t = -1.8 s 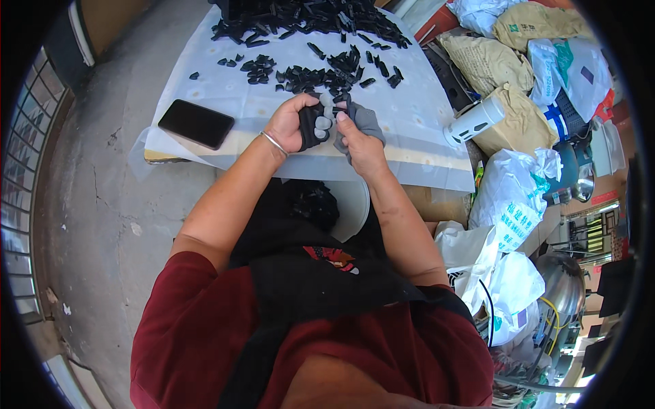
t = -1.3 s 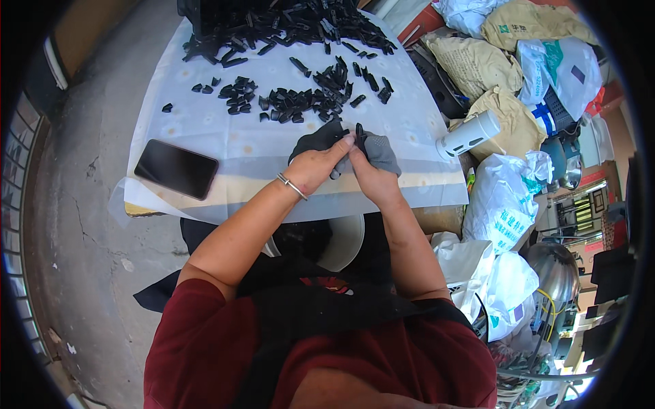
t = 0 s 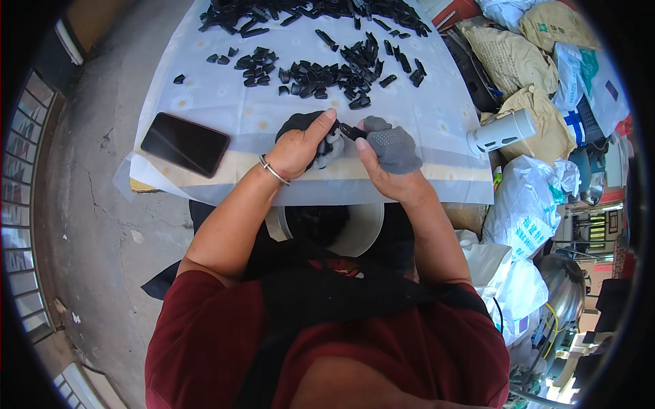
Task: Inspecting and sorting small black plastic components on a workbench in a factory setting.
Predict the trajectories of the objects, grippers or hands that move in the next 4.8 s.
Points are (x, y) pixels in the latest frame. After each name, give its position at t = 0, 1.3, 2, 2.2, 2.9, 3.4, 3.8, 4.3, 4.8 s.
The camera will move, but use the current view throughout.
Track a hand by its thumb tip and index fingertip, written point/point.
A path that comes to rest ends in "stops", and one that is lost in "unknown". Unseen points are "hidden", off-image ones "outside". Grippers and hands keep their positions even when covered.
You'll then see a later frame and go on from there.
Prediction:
bunch of black plastic pieces: (360, 59) (368, 54) (375, 126) (396, 132) stops
long black plastic clip piece: hidden hidden hidden (416, 143) (416, 149) (374, 190) (369, 202) (375, 190) (372, 193)
left hand: (328, 110)/(331, 135) (335, 136)/(348, 130) (339, 137)/(350, 131) (336, 139)/(346, 133) (355, 153)/(362, 149) (361, 183)/(370, 181) (372, 181)/(372, 191) (345, 174)/(347, 183) (362, 176)/(352, 185)
right hand: (356, 143)/(359, 132) (370, 83)/(373, 65) (376, 116)/(376, 107) (426, 103)/(417, 97) (416, 155)/(420, 145) (379, 204)/(382, 189) (376, 211)/(378, 196) (385, 208)/(389, 193) (386, 211)/(388, 202)

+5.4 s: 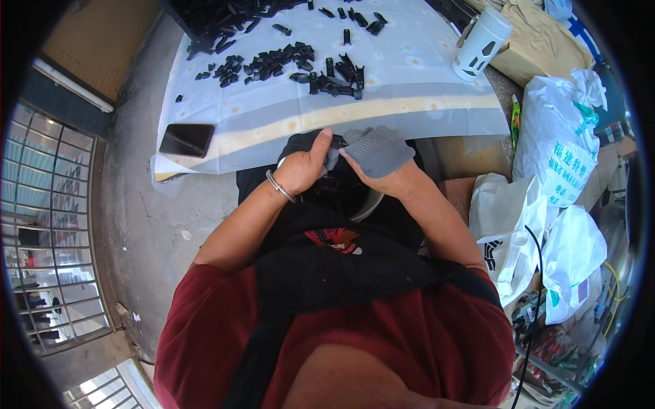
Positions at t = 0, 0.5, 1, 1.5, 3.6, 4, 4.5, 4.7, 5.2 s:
long black plastic clip piece: (339, 142) (349, 156) hidden hidden hidden hidden hidden hidden hidden
long black plastic clip piece: (330, 67) (330, 67) (330, 67) (328, 134) hidden hidden hidden hidden hidden
long black plastic clip piece: (313, 84) (313, 84) (313, 84) (313, 84) (324, 143) (331, 135) (327, 142) (326, 145) hidden
left hand: (327, 136)/(328, 153) (298, 115)/(318, 126) (308, 125)/(315, 126) (320, 128)/(323, 137) (313, 151)/(320, 146) (303, 120)/(322, 134) (316, 124)/(317, 148) (322, 130)/(322, 142) (302, 102)/(307, 92)
right hand: (344, 154)/(349, 145) (351, 125)/(354, 118) (339, 89)/(336, 81) (332, 143)/(336, 130) (331, 155)/(327, 142) (335, 147)/(341, 143) (335, 151)/(335, 141) (328, 156)/(332, 145) (350, 96)/(349, 91)

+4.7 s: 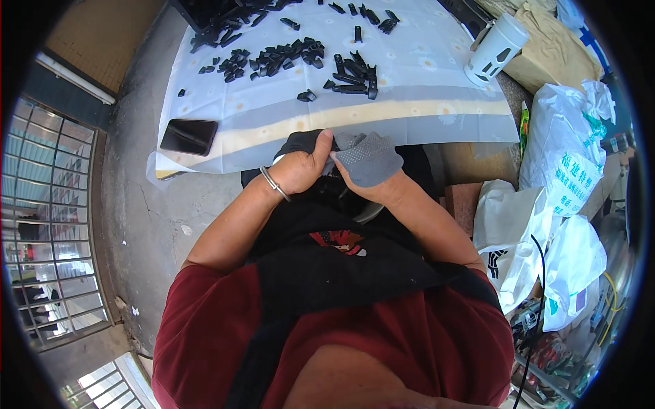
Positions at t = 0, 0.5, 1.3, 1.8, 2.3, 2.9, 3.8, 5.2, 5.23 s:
long black plastic clip piece: (349, 89) (342, 88) (338, 134) (338, 131) (337, 138) hidden hidden hidden hidden
small black plastic cap: (306, 96) (306, 96) (306, 96) (306, 96) (306, 96) (305, 90) (336, 130) hidden hidden
long black plastic clip piece: (372, 75) (372, 75) (372, 75) (372, 75) (372, 75) (375, 71) (346, 132) (343, 146) (343, 147)
left hand: (331, 131)/(330, 142) (309, 99)/(315, 89) (328, 124)/(332, 125) (317, 121)/(325, 136) (328, 124)/(329, 136) (303, 96)/(302, 83) (331, 138)/(333, 129) (340, 131)/(336, 143) (341, 134)/(337, 145)
right hand: (336, 157)/(340, 146) (360, 95)/(359, 89) (343, 142)/(346, 125) (340, 146)/(346, 135) (342, 151)/(343, 139) (385, 75)/(373, 65) (340, 141)/(346, 125) (340, 158)/(344, 144) (339, 158)/(343, 145)

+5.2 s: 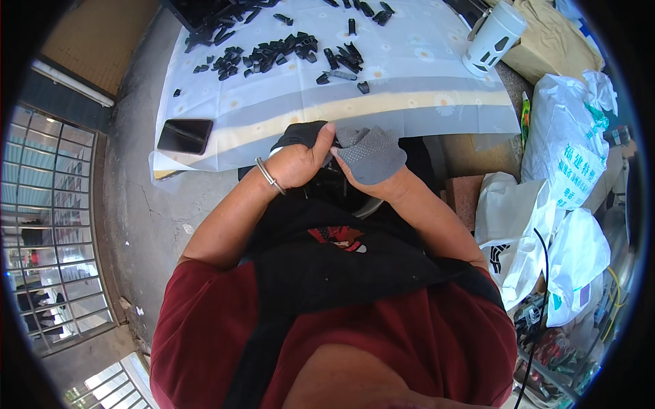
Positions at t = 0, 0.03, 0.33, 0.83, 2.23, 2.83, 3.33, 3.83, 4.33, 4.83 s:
long black plastic clip piece: (343, 75) (343, 75) (340, 74) (334, 83) (342, 132) (349, 124) (341, 132) (345, 139) hidden hidden
small black plastic cap: (322, 79) (322, 79) (322, 79) (321, 102) (332, 125) (334, 120) (332, 123) hidden hidden hidden
small black plastic cap: (363, 87) (363, 87) (363, 87) (363, 87) (363, 87) (363, 87) (363, 87) (363, 87) (359, 87) (311, 94)
long black plastic clip piece: hidden hidden hidden hidden hidden hidden hidden (357, 51) (355, 49) (343, 79)
left hand: (333, 126)/(331, 137) (335, 129)/(332, 140) (313, 85)/(301, 78) (318, 104)/(307, 94) (329, 120)/(330, 135) (325, 111)/(331, 128) (322, 106)/(330, 126) (342, 128)/(338, 133) (355, 100)/(356, 92) (313, 99)/(309, 86)
right hand: (335, 152)/(338, 139) (334, 153)/(337, 139) (350, 88)/(357, 81) (339, 96)/(337, 82) (348, 144)/(352, 131) (348, 138)/(352, 121) (347, 144)/(353, 134) (343, 155)/(346, 142) (362, 53)/(353, 47) (354, 94)/(354, 84)

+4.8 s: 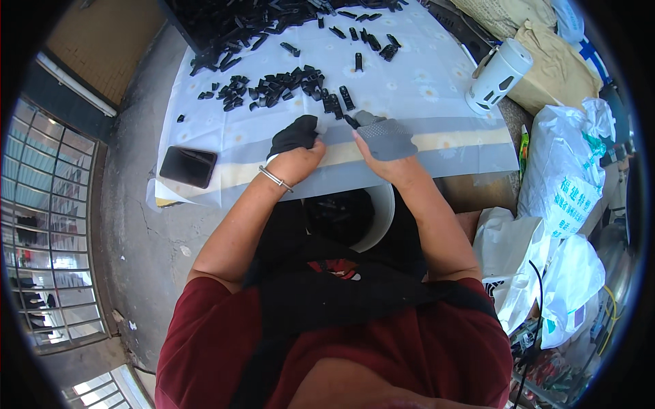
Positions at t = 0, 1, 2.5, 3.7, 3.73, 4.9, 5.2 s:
small black plastic cap: (317, 134) (328, 162) hidden hidden hidden hidden hidden
long black plastic clip piece: (351, 122) (343, 168) hidden hidden hidden hidden hidden
long black plastic clip piece: (347, 98) (347, 98) (375, 119) (327, 195) (327, 195) (337, 179) (332, 194)
left hand: (318, 137)/(315, 122) (320, 152)/(324, 173) (296, 113)/(301, 104) (337, 192)/(340, 180) (337, 193)/(341, 179) (326, 162)/(328, 172) (327, 172)/(317, 174)
right hand: (359, 134)/(360, 124) (350, 176)/(355, 167) (384, 130)/(380, 115) (335, 199)/(329, 180) (335, 200)/(330, 181) (342, 187)/(344, 170) (340, 195)/(339, 174)

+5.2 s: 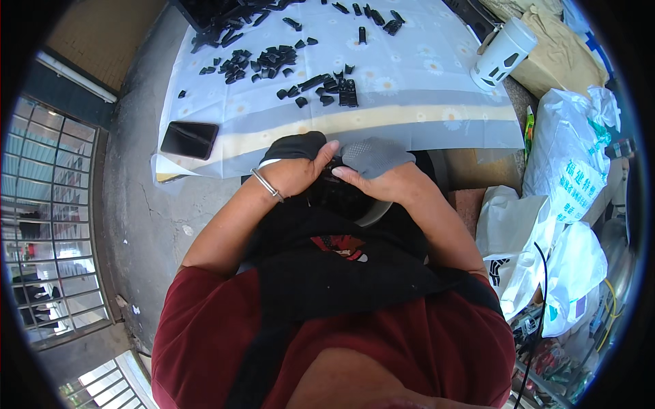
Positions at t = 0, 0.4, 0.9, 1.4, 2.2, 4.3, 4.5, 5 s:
long black plastic clip piece: (352, 92) (347, 94) (337, 124) (338, 156) (342, 144) hidden hidden hidden
long black plastic clip piece: hidden hidden (336, 94) (336, 94) (336, 94) (344, 109) (341, 122) (341, 141)
left hand: (330, 141)/(320, 144) (307, 106)/(304, 96) (316, 130)/(317, 120) (330, 153)/(337, 137) (328, 128)/(326, 145) (306, 118)/(307, 107) (315, 133)/(315, 122) (329, 152)/(335, 140)
right hand: (344, 163)/(343, 143) (353, 102)/(355, 94) (351, 133)/(351, 126) (336, 176)/(332, 151) (351, 155)/(354, 142) (367, 114)/(367, 113) (355, 130)/(352, 124) (339, 152)/(344, 140)

